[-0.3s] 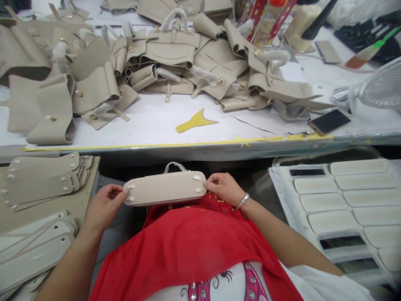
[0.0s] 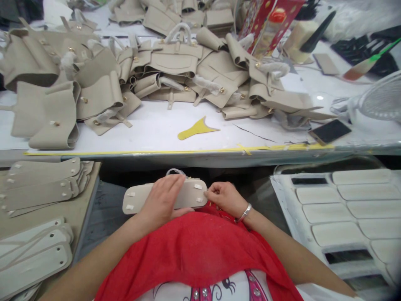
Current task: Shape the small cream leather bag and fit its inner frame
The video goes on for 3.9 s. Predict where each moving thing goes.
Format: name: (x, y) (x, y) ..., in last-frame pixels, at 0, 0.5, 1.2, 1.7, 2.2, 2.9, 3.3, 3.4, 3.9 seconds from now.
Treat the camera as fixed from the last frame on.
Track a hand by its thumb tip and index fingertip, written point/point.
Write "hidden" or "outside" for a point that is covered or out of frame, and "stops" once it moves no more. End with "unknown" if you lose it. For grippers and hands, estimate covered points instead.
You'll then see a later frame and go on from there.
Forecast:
cream leather base panel with studs: (165, 196) (165, 196) (164, 198) (165, 197) (168, 197) (161, 197) (161, 197) (161, 197) (151, 200)
small cream leather bag: (169, 203) (169, 201) (168, 205) (169, 203) (169, 208) (162, 210) (163, 209) (163, 209) (153, 212)
left hand: (185, 205)/(181, 179) (198, 203)/(199, 181) (199, 209)/(199, 184) (198, 208)/(200, 183) (145, 197)/(138, 185) (117, 199)/(119, 205) stops
right hand: (205, 194)/(209, 199) (207, 194)/(210, 199) (205, 195)/(208, 201) (205, 194)/(208, 200) (199, 193)/(207, 202) (195, 194)/(205, 202) (195, 195)/(206, 202) (194, 195)/(206, 201) (165, 194)/(174, 179)

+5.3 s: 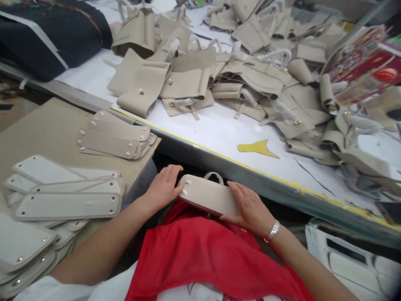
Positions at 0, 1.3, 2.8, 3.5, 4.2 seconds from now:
cream leather base panel with studs: (212, 196) (229, 203) (226, 203) (222, 200) (223, 201)
small cream leather bag: (210, 207) (227, 214) (225, 213) (223, 207) (224, 209)
left hand: (182, 183)/(184, 173) (211, 213)/(215, 186) (229, 223)/(235, 192) (252, 229)/(253, 198) (255, 227)/(257, 202)
right hand: (220, 216)/(224, 184) (261, 212)/(265, 219) stops

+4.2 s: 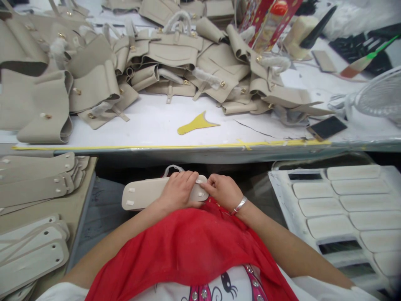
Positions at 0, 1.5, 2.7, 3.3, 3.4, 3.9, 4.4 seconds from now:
small cream leather bag: (167, 199) (167, 202) (158, 201) (160, 199) (161, 199) (158, 205) (160, 206)
left hand: (202, 201)/(199, 177) (190, 191)/(188, 173) (118, 196)/(118, 198) (119, 193)/(118, 197) (120, 193)/(118, 197) (121, 193)/(121, 185) (120, 191)/(126, 182)
right hand: (202, 183)/(209, 189) (198, 186)/(206, 180) (126, 210)/(133, 182) (128, 207)/(133, 183) (127, 208)/(133, 183) (144, 190)/(158, 182) (144, 184)/(158, 183)

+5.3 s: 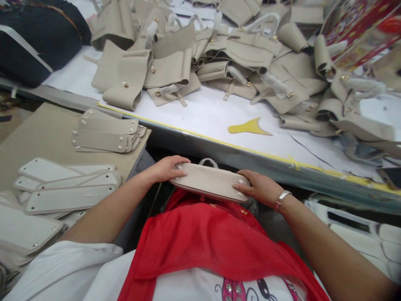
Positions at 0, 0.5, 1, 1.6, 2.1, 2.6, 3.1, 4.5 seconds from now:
left hand: (188, 173)/(191, 164) (194, 178)/(195, 159) (206, 189)/(203, 166) (209, 181)/(204, 167) (221, 177)/(221, 172) (223, 171)/(220, 173) (216, 197)/(221, 170) (214, 197)/(215, 180)
right hand: (233, 184)/(235, 177) (205, 189)/(214, 166) (214, 188)/(225, 174) (223, 169)/(225, 171) (242, 185)/(241, 175) (239, 182)/(236, 175) (253, 192)/(255, 186) (222, 197)/(226, 173)

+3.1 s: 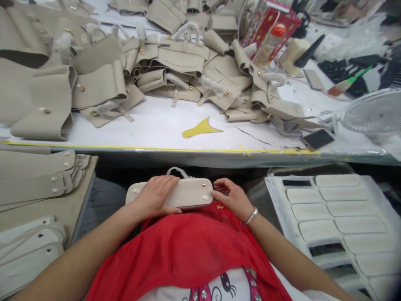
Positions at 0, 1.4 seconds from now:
left hand: (180, 209)/(179, 180) (176, 211)/(174, 192)
right hand: (212, 192)/(214, 185) (184, 208)/(184, 181)

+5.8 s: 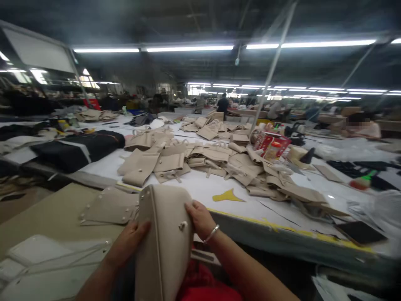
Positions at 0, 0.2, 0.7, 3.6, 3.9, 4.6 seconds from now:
cream leather base panel with studs: (147, 247) (167, 257) (184, 254) hidden hidden hidden
small cream leather bag: (169, 238) (182, 259) (186, 260) hidden hidden hidden
left hand: (149, 219)/(155, 227) (171, 222)/(173, 228) (190, 218)/(184, 228) outside/(272, 288) (250, 267)/(243, 247) (182, 231)/(184, 236)
right hand: (183, 204)/(180, 206) (184, 219)/(182, 222) (198, 215)/(208, 227) unknown

